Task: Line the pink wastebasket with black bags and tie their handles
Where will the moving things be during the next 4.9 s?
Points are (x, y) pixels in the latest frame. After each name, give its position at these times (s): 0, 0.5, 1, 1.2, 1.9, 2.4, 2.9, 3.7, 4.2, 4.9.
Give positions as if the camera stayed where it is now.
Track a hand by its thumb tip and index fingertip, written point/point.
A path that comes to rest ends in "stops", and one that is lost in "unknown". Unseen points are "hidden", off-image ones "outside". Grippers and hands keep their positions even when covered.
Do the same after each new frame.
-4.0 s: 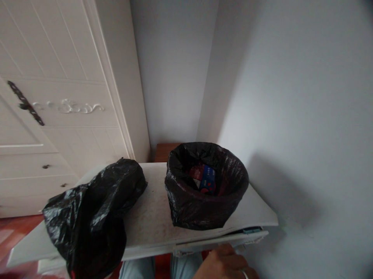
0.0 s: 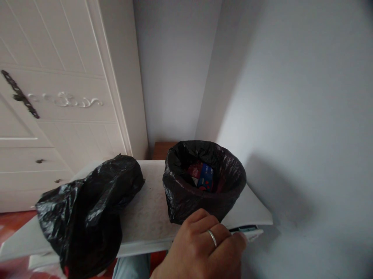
black trash bag with rubbish: (203, 182) (203, 182) (203, 182) (203, 182) (207, 181) (204, 182) (201, 183) (200, 178) (196, 186) (202, 172)

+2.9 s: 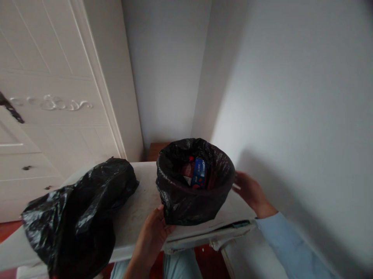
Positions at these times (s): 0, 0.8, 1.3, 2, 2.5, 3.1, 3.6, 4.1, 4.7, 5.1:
black trash bag with rubbish: (195, 183) (192, 178) (188, 185) (194, 172) (191, 173) (187, 177) (182, 172) (179, 172) (179, 168) (180, 167)
left hand: (167, 207)/(167, 206) (183, 214)/(193, 206) (167, 211)/(173, 207) (151, 194)/(155, 196) (153, 195)/(154, 191) (147, 217)/(146, 194) (141, 203)/(131, 186) unknown
right hand: (235, 171)/(236, 172) (218, 191)/(225, 195) (219, 184)/(220, 193) (243, 157)/(235, 153) (240, 161)/(229, 152) (243, 171)/(224, 155) (242, 161)/(224, 151) (225, 149)/(219, 152) (214, 144)/(214, 139) (219, 139)/(221, 131)

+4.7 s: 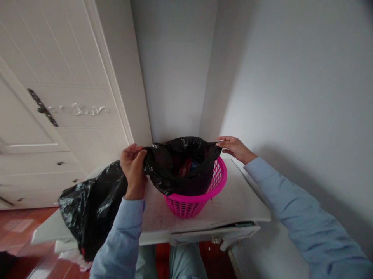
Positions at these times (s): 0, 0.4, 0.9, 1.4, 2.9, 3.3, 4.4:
left hand: (148, 151)/(135, 146) (138, 149)/(128, 147) (154, 135)/(149, 131) (124, 154)/(121, 151) (158, 156)/(155, 150) (131, 164)/(128, 162) (136, 140)/(143, 144)
right hand: (216, 145)/(217, 140) (221, 140)/(224, 132) (209, 131)/(211, 128) (241, 144)/(241, 142) (231, 135)/(229, 134) (244, 141)/(239, 145) (232, 134)/(231, 140)

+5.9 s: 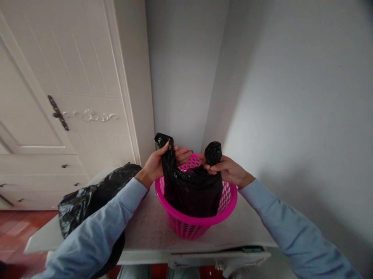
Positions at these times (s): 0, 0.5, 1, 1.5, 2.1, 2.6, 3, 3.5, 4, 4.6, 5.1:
black trash bag with rubbish: (192, 186) (193, 188) (190, 189) (191, 191) (190, 194) (190, 190) (191, 191) (188, 190) (189, 192) (192, 190) (190, 185)
left hand: (172, 145)/(174, 150) (170, 147)/(168, 155) (180, 152)/(177, 160) (189, 164)/(188, 169) (207, 187)/(199, 182) (198, 156)/(189, 171) (198, 164)/(195, 171) (193, 159)/(193, 166) (195, 177)/(196, 161) (187, 174)/(199, 156) (170, 171)/(176, 162)
right hand: (212, 169)/(202, 158) (211, 156)/(198, 158) (216, 145)/(215, 160) (201, 152)/(196, 174) (190, 166)/(196, 158) (198, 155)/(199, 148) (198, 153)/(202, 163) (194, 176)/(199, 182) (197, 184)/(192, 160) (202, 170)/(195, 157) (215, 161)/(216, 158)

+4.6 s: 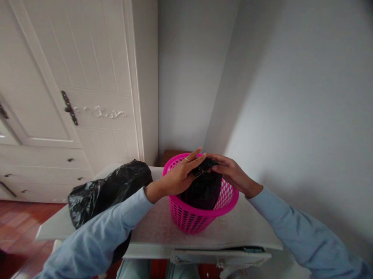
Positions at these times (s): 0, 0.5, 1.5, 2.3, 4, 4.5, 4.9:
black trash bag with rubbish: (202, 187) (198, 183) (203, 190) (207, 161) (252, 218) (215, 222) (215, 222)
empty black trash bag: (105, 194) (105, 194) (105, 194) (105, 194) (105, 194) (105, 194) (105, 208)
left hand: (196, 172)/(208, 155) (181, 168)/(186, 160) (205, 160)/(201, 157) (190, 193)/(194, 194) (161, 234)/(172, 229) (81, 239)/(69, 239) (105, 222)/(97, 214)
right hand: (211, 168)/(204, 156) (223, 161)/(222, 159) (203, 170)/(195, 153) (231, 87)/(231, 85) (250, 174)/(252, 175) unknown

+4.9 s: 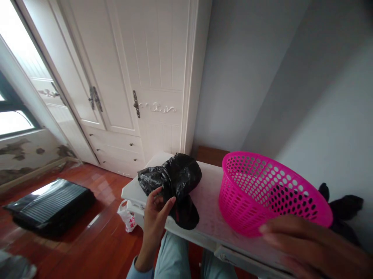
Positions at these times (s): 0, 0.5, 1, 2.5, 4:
empty black trash bag: (174, 186) (170, 202) (174, 202) (289, 128) outside
left hand: (174, 197)/(163, 188) (187, 208)/(181, 184) (152, 199)/(154, 202) (203, 165)/(195, 157) outside/(356, 157)

